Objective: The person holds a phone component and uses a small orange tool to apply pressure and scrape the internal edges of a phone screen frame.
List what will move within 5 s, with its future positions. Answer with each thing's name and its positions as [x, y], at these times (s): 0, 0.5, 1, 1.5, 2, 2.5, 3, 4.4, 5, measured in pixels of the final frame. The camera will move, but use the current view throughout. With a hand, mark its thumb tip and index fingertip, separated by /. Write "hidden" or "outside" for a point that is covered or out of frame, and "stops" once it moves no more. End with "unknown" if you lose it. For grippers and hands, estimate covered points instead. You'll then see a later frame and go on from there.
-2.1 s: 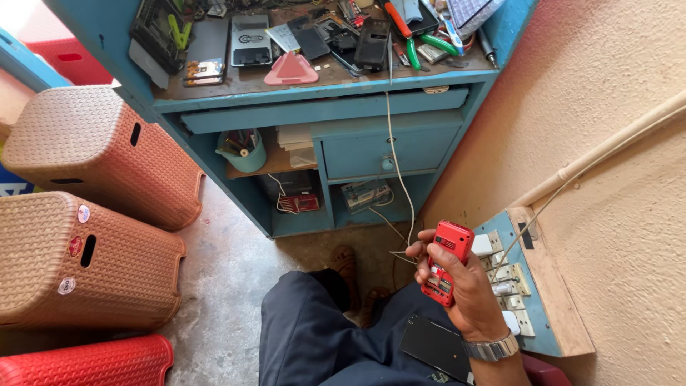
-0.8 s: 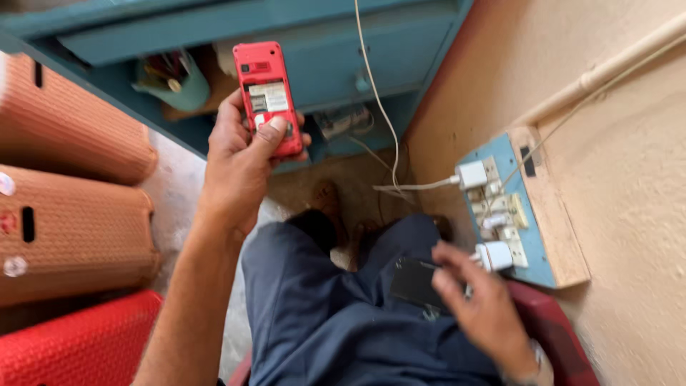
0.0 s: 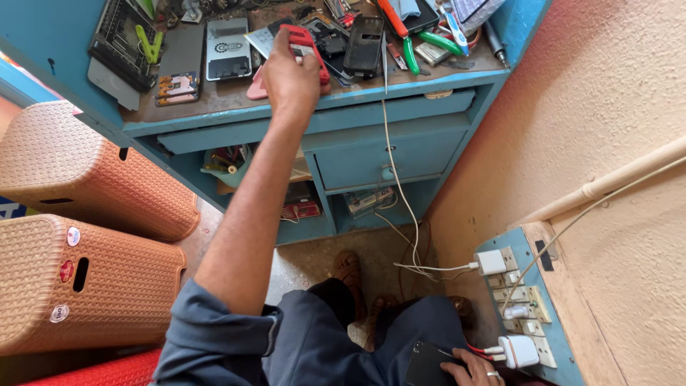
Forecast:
red keypad phone: [308, 55] [303, 36] hidden hidden hidden hidden [303, 41] stops
black phone screen frame: [433, 365] [432, 359] [447, 377] outside outside outside [413, 382] [414, 339] [400, 358]
orange scraping tool: [392, 17] [392, 17] [392, 17] [392, 17] [392, 17] [392, 17] [392, 17] outside [428, 273]
left hand: [313, 43]/[286, 5] [311, 24]/[291, 15] [347, 203]/[335, 199] outside outside/[443, 375] [418, 343]/[427, 331] [406, 339]/[410, 331] [413, 318]/[423, 311] [396, 343]/[393, 315]
right hand: [431, 349]/[424, 336] [429, 341]/[419, 327] outside/[459, 351] outside/[467, 360] [464, 377]/[451, 364] [452, 363]/[444, 355] [406, 330]/[416, 331] outside [424, 307]/[412, 291]

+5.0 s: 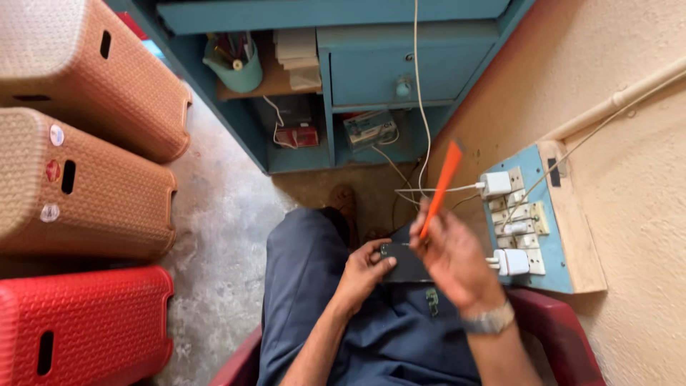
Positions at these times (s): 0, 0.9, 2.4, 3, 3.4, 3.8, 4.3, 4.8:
black phone screen frame: [407, 263] [424, 254] [430, 250] [430, 257] [431, 258] stops
orange scraping tool: [441, 190] [418, 274] [423, 264] [415, 284] [415, 285] [415, 284] [422, 283] [424, 286]
right hand: [435, 218]/[424, 205] [402, 254]/[399, 241] [423, 252]/[410, 232] [409, 280]/[407, 260] [408, 281]/[406, 260] [408, 280]/[406, 261] [417, 278]/[417, 260] [419, 280]/[418, 262]

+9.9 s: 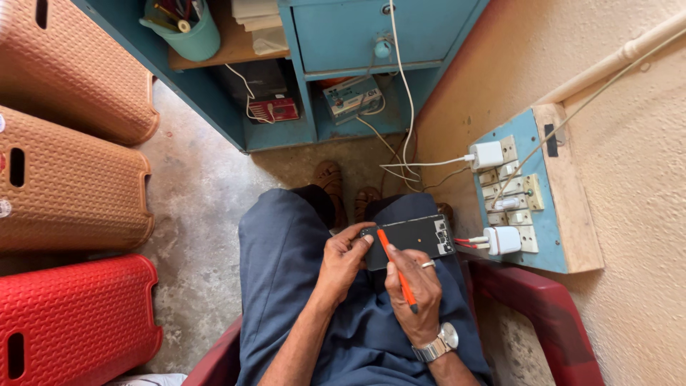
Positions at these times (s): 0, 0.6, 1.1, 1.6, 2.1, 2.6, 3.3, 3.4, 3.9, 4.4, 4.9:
black phone screen frame: [407, 242] [398, 243] [398, 243] [397, 244] stops
orange scraping tool: [398, 269] [449, 258] [450, 257] [444, 257] [437, 258] [446, 257] [445, 258] [442, 259] stops
right hand: [394, 264]/[394, 245] [442, 252]/[448, 235] [444, 250]/[450, 233] [438, 251]/[443, 233] [434, 252]/[438, 234] [440, 250]/[445, 234] [438, 251]/[442, 234] [437, 251]/[439, 234] stops

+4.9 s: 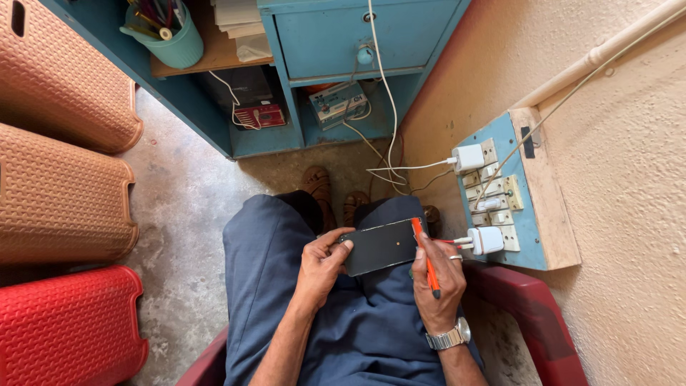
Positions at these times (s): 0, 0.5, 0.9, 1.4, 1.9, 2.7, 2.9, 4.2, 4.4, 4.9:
orange scraping tool: [427, 257] [434, 259] [429, 258] [432, 258] [434, 258] [427, 258] [411, 261] [388, 270] stops
right hand: [420, 251]/[423, 233] [429, 251]/[432, 236] [422, 253]/[424, 235] [429, 250]/[432, 235] [430, 249]/[434, 235] [419, 251]/[421, 234] [411, 254]/[411, 236] [382, 265]/[381, 246] stops

